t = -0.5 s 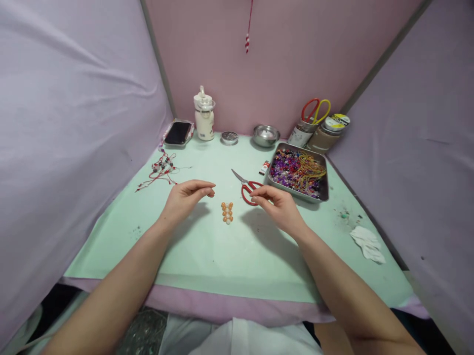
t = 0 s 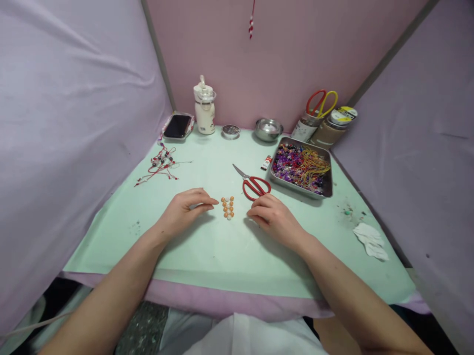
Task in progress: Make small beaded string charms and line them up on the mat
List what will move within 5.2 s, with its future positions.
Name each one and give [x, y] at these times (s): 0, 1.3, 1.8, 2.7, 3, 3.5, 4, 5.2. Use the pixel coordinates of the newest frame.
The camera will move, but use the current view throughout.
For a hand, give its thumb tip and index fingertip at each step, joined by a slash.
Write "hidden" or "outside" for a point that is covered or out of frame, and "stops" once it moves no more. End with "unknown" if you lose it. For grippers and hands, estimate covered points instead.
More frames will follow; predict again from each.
left hand: [213, 205]/[219, 204] [208, 209]/[213, 214] [208, 209]/[213, 214] [208, 211]/[212, 214] [209, 211]/[213, 215] [211, 213]/[214, 216] [215, 214]/[217, 214] [221, 215]/[222, 220]
right hand: [251, 213]/[249, 217] [252, 210]/[250, 216] [248, 210]/[246, 217] [241, 213]/[238, 216] stops

